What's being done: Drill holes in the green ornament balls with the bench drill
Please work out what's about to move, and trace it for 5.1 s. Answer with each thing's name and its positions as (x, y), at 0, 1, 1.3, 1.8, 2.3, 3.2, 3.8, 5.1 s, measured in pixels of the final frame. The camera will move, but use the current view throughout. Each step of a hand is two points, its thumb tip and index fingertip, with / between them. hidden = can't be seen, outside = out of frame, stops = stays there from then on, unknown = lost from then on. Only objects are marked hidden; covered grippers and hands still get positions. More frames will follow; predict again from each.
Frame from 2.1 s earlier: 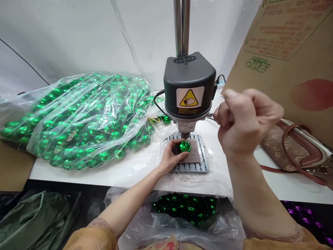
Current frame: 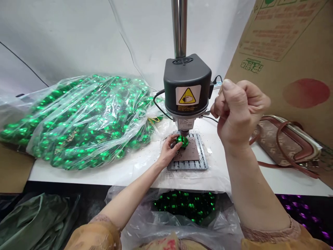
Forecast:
metal drill feed lever: (212, 112) (212, 112) (211, 115) (211, 117) (212, 119) (210, 110) stops
left hand: (182, 141)/(179, 135) (188, 150)/(184, 140) (188, 150)/(183, 140) (188, 151)/(183, 140) (188, 151)/(183, 140) (181, 184)/(178, 171) (145, 127)/(146, 128) unknown
right hand: (226, 81)/(229, 111) (226, 85)/(231, 112) (224, 101)/(234, 126) (221, 121)/(231, 139) (216, 130)/(228, 145) (223, 80)/(229, 106) stops

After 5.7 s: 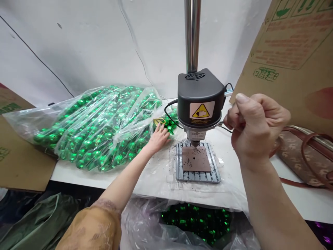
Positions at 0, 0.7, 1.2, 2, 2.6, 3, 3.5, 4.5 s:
green ornament ball: hidden (171, 130) (175, 143) (188, 151) (196, 155) stops
metal drill feed lever: (225, 124) (225, 124) (226, 126) (230, 127) (230, 126) (230, 127) (227, 129) (225, 133)
left hand: (170, 139)/(172, 137) (175, 139)/(175, 134) (173, 138)/(173, 135) (191, 155)/(188, 143) (200, 162)/(194, 148) stops
right hand: (237, 97)/(243, 122) (239, 97)/(244, 123) (240, 97)/(245, 124) (248, 97)/(249, 124) (246, 99)/(247, 124) (244, 101)/(247, 128) (241, 122)/(250, 145) (230, 145)/(244, 162)

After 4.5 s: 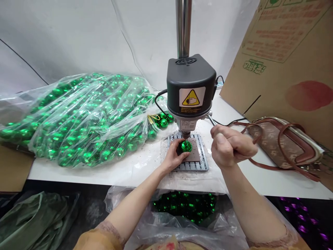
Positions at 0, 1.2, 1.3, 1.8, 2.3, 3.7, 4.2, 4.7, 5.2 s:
green ornament ball: hidden (165, 119) (165, 120) (178, 142) (184, 144) (186, 146) (186, 146) hidden hidden
metal drill feed lever: (214, 123) (214, 113) (214, 113) (216, 115) (217, 114) (215, 121) (216, 116) (214, 113) (214, 113)
left hand: (189, 152)/(185, 141) (170, 122)/(170, 119) (169, 122)/(168, 119) (178, 142)/(177, 134) (186, 148)/(182, 138) (190, 151)/(185, 141) (190, 150)/(184, 140) (189, 194)/(186, 177) (168, 117)/(166, 113)
right hand: (218, 135)/(230, 150) (228, 88)/(232, 115) (229, 88)/(232, 115) (232, 87)/(234, 115) (232, 88)/(235, 116) (220, 130)/(232, 146) (226, 100)/(233, 128) (228, 87)/(235, 114) (228, 88)/(232, 115)

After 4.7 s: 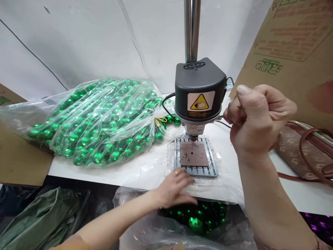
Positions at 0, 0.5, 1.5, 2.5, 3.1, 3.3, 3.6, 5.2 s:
metal drill feed lever: (224, 116) (224, 116) (228, 119) (226, 121) (225, 123) (225, 124) (226, 123) (223, 112)
left hand: (196, 199)/(194, 182) (175, 119)/(173, 115) (192, 151)/(189, 140) (198, 156)/(191, 143) stops
right hand: (240, 89)/(247, 117) (240, 91)/(244, 118) (247, 93)/(248, 124) (242, 115)/(249, 140) (232, 132)/(244, 151) (230, 134)/(244, 153) (233, 128)/(243, 150) (235, 77)/(242, 103)

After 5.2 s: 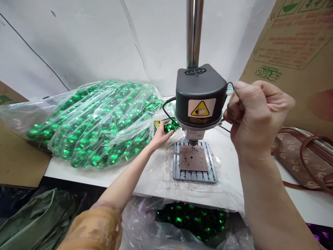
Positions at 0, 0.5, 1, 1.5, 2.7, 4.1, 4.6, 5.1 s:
green ornament ball: hidden (187, 150) (193, 153) (193, 153) (194, 153) hidden hidden hidden
green ornament ball: hidden (176, 127) (176, 127) (176, 127) (176, 127) (175, 129) (189, 152) (197, 156)
metal drill feed lever: (224, 119) (227, 120) (227, 121) (228, 125) (226, 132) (226, 120) (227, 124) (229, 124)
right hand: (237, 85)/(244, 111) (239, 80)/(248, 109) (245, 76)/(249, 109) (243, 107)/(252, 137) (232, 145)/(244, 164) (240, 93)/(249, 120) (240, 91)/(249, 120) (243, 91)/(249, 122)

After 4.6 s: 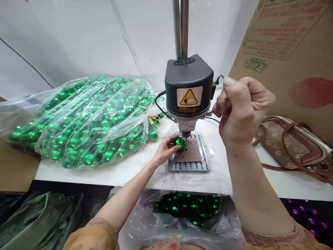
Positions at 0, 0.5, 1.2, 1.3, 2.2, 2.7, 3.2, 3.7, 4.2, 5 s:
green ornament ball: (180, 143) (188, 146) (187, 146) (187, 147) (184, 148) hidden hidden hidden hidden hidden
green ornament ball: hidden hidden hidden hidden hidden hidden hidden (173, 141) (180, 145) (187, 146)
left hand: (182, 145)/(180, 135) (190, 152)/(186, 139) (191, 153)/(186, 140) (191, 153)/(186, 140) (190, 153)/(183, 142) (172, 159)/(173, 153) (167, 122)/(165, 120) (174, 142)/(173, 133) (184, 150)/(180, 138) (191, 151)/(186, 140)
right hand: (223, 79)/(232, 107) (226, 79)/(233, 109) (224, 117)/(234, 139) (223, 119)/(233, 140) (223, 101)/(231, 127) (223, 87)/(231, 114) (224, 90)/(230, 116) (226, 88)/(233, 116) (228, 87)/(234, 116) (226, 92)/(234, 119)

